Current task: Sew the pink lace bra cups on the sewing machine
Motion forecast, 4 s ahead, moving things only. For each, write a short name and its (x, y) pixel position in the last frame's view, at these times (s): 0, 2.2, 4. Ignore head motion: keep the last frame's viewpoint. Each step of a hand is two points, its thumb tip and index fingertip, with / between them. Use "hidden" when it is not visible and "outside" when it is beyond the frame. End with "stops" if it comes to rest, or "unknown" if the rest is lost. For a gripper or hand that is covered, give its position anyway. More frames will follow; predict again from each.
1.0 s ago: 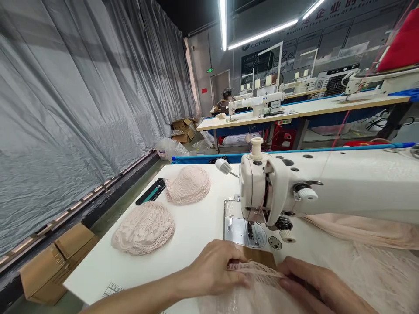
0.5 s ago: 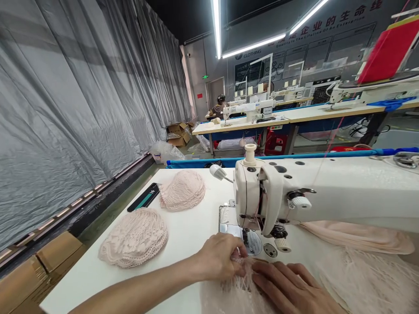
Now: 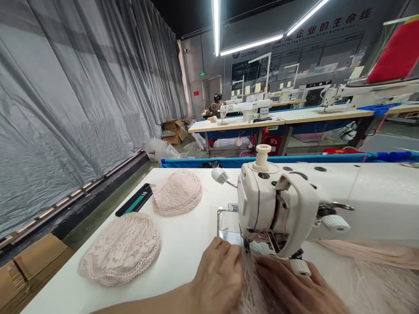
pink lace bra cup: (252, 288) (245, 263) (237, 243)
left hand: (237, 264)/(239, 269) (259, 296)/(255, 297) (247, 272)/(242, 284)

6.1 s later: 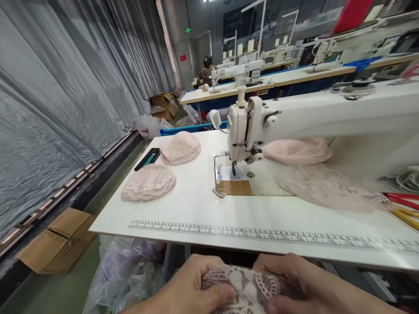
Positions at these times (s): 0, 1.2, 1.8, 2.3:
pink lace bra cup: (242, 290) (209, 194) (207, 186) (205, 186)
left hand: (237, 296)/(224, 295) (225, 183)/(220, 179) (223, 174)/(225, 175) (230, 185)/(229, 185)
right hand: (272, 310)/(270, 308) (249, 186)/(237, 184) unknown

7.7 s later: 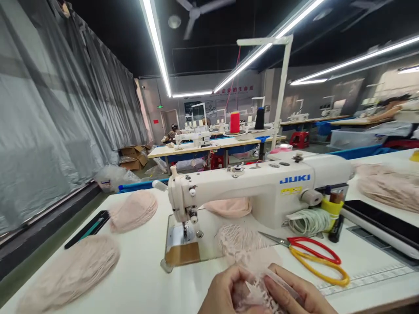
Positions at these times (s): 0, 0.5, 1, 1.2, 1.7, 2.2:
pink lace bra cup: (255, 281) outside outside outside outside outside
left hand: (272, 308)/(255, 291) outside outside outside outside outside

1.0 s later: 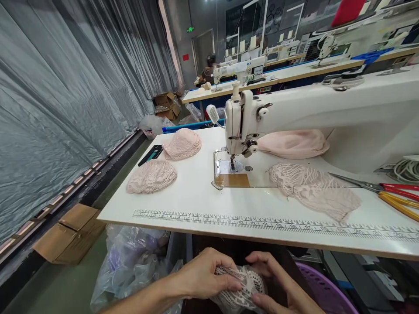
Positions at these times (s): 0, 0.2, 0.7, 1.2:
pink lace bra cup: (239, 288) (240, 285) (239, 285) (242, 278)
left hand: (240, 287)/(238, 292) (238, 287)/(236, 284) (245, 277)/(240, 282) (245, 281)/(245, 275)

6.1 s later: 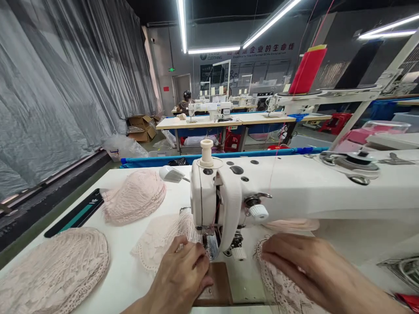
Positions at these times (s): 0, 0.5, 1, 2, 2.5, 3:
pink lace bra cup: (291, 283) (266, 261) (258, 253) stops
left hand: (213, 266)/(211, 263) (210, 267)/(207, 268) (208, 269)/(203, 267) (204, 259)/(204, 262) (203, 261)/(206, 261) (207, 262)/(206, 263)
right hand: (265, 256)/(269, 268) (232, 279)/(230, 287) (226, 262)/(210, 253) (220, 262)/(209, 249) (221, 265)/(215, 255) (221, 265)/(216, 253)

